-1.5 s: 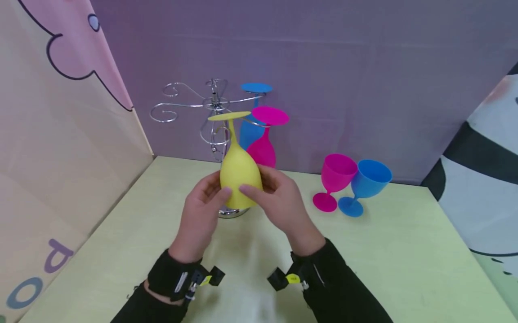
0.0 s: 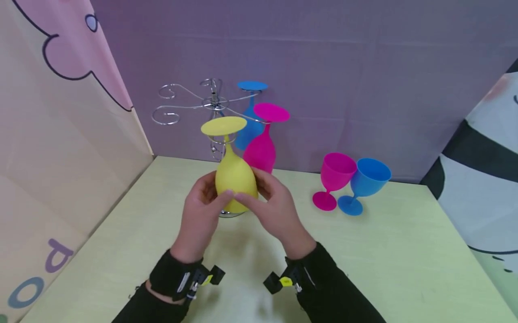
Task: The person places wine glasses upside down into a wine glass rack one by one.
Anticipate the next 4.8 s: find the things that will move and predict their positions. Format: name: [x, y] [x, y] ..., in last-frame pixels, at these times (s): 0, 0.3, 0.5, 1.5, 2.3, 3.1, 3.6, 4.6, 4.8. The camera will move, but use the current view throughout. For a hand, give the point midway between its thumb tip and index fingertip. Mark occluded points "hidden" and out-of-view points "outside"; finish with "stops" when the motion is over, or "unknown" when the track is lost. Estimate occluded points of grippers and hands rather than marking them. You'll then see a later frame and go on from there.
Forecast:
left hand: [228, 179] [231, 180] [233, 180] [236, 186] [256, 204] [200, 174] [169, 147] [163, 119] [164, 114]
right hand: [243, 179] [246, 179] [250, 180] [282, 205] [290, 205] [304, 206] [356, 200] [381, 173] [379, 171]

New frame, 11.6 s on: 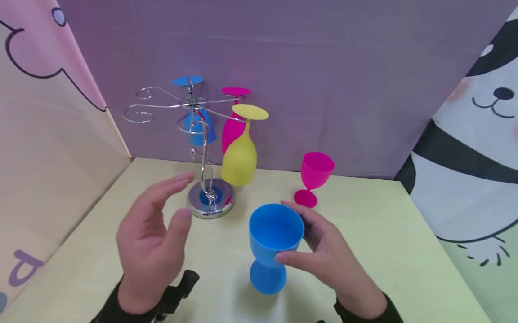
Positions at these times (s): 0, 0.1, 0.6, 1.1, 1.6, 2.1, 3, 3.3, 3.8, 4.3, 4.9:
blue plastic wine glass: [274, 246] [274, 245] [283, 222] [291, 214] [298, 201] [281, 204] [261, 205] [258, 208] [253, 213] [247, 227] [238, 237]
left hand: [189, 197] [193, 195] [199, 194] [212, 188] [259, 218] [240, 206] [227, 198] [222, 198] [217, 197] [216, 203] [220, 204]
right hand: [281, 224] [281, 222] [300, 205] [329, 194] [341, 186] [322, 193] [298, 202] [293, 206] [290, 210] [286, 211] [262, 239]

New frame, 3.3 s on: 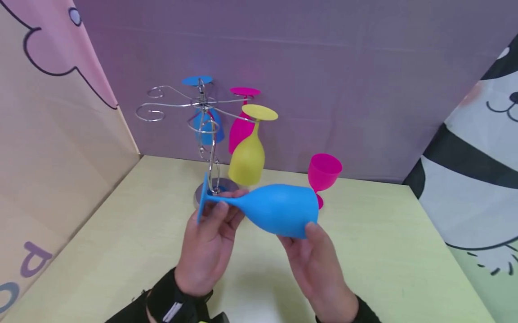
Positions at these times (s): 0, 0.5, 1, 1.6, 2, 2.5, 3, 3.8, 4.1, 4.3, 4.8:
blue plastic wine glass: [266, 208] [261, 213] [255, 227] [246, 237] [245, 235] [248, 239] [247, 239] [262, 229] [280, 217] [289, 211] [290, 212]
left hand: [231, 197] [226, 197] [225, 202] [229, 203] [236, 208] [244, 216] [244, 216] [247, 217] [251, 219] [255, 220] [267, 224]
right hand: [301, 207] [298, 211] [294, 212] [269, 239] [262, 242] [256, 247] [255, 247] [268, 238] [283, 228] [290, 224] [292, 225]

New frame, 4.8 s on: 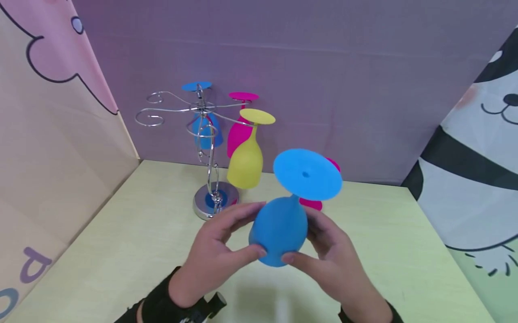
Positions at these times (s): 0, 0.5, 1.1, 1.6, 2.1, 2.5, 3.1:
blue plastic wine glass: [287, 214] [278, 216] [278, 215] [277, 214] [277, 214] [273, 209] [255, 188]

